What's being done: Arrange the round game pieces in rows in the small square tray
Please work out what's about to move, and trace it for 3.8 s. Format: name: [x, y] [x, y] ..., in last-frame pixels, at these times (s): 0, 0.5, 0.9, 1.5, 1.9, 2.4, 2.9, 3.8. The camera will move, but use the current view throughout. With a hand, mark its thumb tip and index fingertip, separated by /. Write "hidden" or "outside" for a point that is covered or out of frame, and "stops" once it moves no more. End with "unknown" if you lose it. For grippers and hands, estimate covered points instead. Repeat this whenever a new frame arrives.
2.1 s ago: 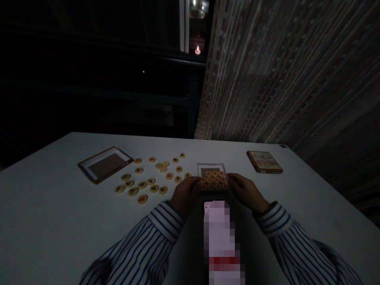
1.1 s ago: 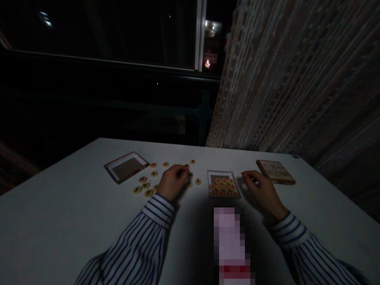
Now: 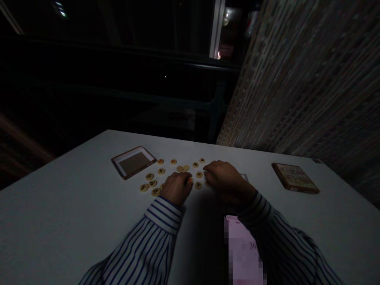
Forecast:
round wooden game piece with red character: [190, 180] [190, 179] [192, 172] [200, 173] [213, 174] [227, 180] [223, 179] [225, 176]
left hand: [191, 181]/[193, 178] [192, 179]/[193, 174] [194, 174]/[195, 167] [203, 176]/[199, 167] [216, 178]/[212, 169] [230, 181]/[224, 176] [225, 181]/[223, 176] [225, 180]/[220, 174]
right hand: [206, 174]/[203, 171] [207, 173]/[204, 169] [210, 171]/[207, 166] [224, 173]/[218, 169] [228, 173]/[221, 169] [234, 176]/[228, 174] [228, 180]/[224, 182] [227, 177]/[223, 176]

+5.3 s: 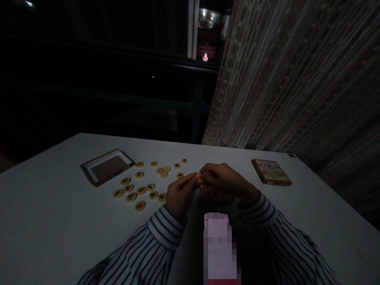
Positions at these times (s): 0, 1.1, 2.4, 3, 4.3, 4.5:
right hand: [204, 177]/[200, 176] [200, 180]/[195, 172] [205, 178]/[206, 176] [206, 182]/[206, 180] stops

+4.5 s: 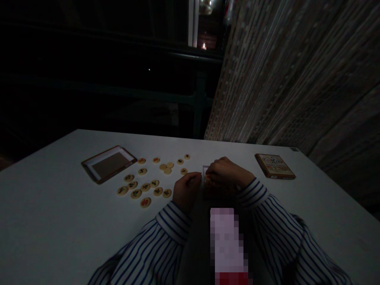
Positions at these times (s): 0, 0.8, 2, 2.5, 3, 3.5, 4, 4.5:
round wooden game piece with black character: [163, 166] [163, 166] [156, 168] [155, 168] [147, 164] [141, 163] [141, 165] [141, 170]
left hand: [202, 177]/[202, 176] [194, 169]/[194, 168] [143, 169]/[147, 160] [125, 164]/[128, 154] [124, 161]/[128, 153] [146, 168]/[148, 160] [146, 168]/[148, 161] [146, 171]/[147, 166]
right hand: [211, 176]/[210, 177] [208, 167]/[208, 168] [161, 168]/[162, 164] [159, 171]/[162, 170] [151, 163]/[149, 164] [148, 161]/[144, 164] [149, 161]/[146, 160] [163, 154]/[161, 154]

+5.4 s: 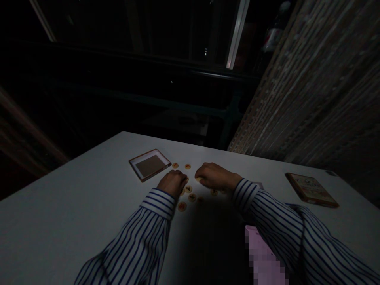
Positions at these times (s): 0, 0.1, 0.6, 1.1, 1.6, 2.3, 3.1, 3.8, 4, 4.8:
round wooden game piece with black character: [198, 179] [198, 179] [196, 176] [196, 170] [195, 171] [195, 169] [199, 182] stops
left hand: [188, 181]/[188, 181] [188, 181]/[188, 181] [189, 178]/[190, 170] [193, 177]/[193, 168] [196, 176]/[195, 168] [195, 174]/[196, 167] [181, 167]/[180, 162] [172, 163]/[172, 161] [175, 165]/[174, 162] [184, 170]/[184, 166]
right hand: [203, 181]/[196, 179] [202, 181]/[196, 179] [198, 178]/[192, 175] [198, 170]/[193, 168] [197, 169]/[194, 168] [199, 169]/[195, 167] [201, 183]/[197, 183] [202, 183]/[201, 183] [203, 178]/[201, 178] [200, 172]/[198, 170]

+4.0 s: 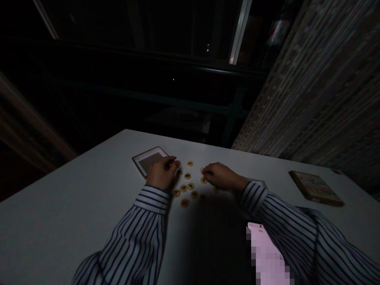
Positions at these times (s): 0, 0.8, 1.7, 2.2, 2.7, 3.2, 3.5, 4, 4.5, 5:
round wooden game piece with red character: [202, 169] [202, 168] [195, 167] [195, 167] [199, 168] [188, 158] [181, 154] [213, 163] [241, 165] [241, 175]
left hand: [177, 162]/[176, 159] [186, 167]/[186, 163] [196, 172]/[195, 164] [196, 171]/[196, 164] [200, 173]/[200, 164] [191, 163]/[188, 156] [187, 156]/[182, 152] [220, 167]/[212, 161] [248, 169]/[239, 162] [247, 180]/[240, 172]
right hand: [205, 175]/[203, 175] [202, 169]/[200, 168] [197, 164]/[194, 169] [211, 158]/[207, 160] [233, 165]/[227, 165] [245, 167]/[238, 166] [249, 167]/[240, 165] [262, 167]/[252, 163] stops

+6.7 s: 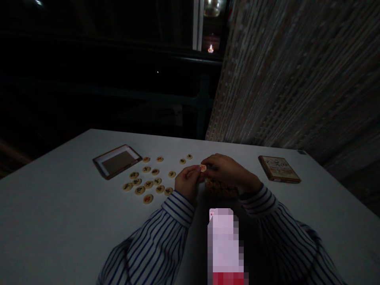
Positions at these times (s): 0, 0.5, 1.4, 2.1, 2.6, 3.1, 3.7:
round wooden game piece with red character: [203, 168] [208, 166] [210, 170] [210, 171] stops
left hand: [202, 168]/[199, 168] [201, 169]/[200, 168] [201, 177]/[203, 175] stops
right hand: [205, 172]/[201, 166] [209, 170]/[207, 165] [210, 171]/[214, 171] [212, 171]/[214, 171] [215, 171]/[216, 172] [212, 172]/[213, 172] [212, 173]/[212, 173]

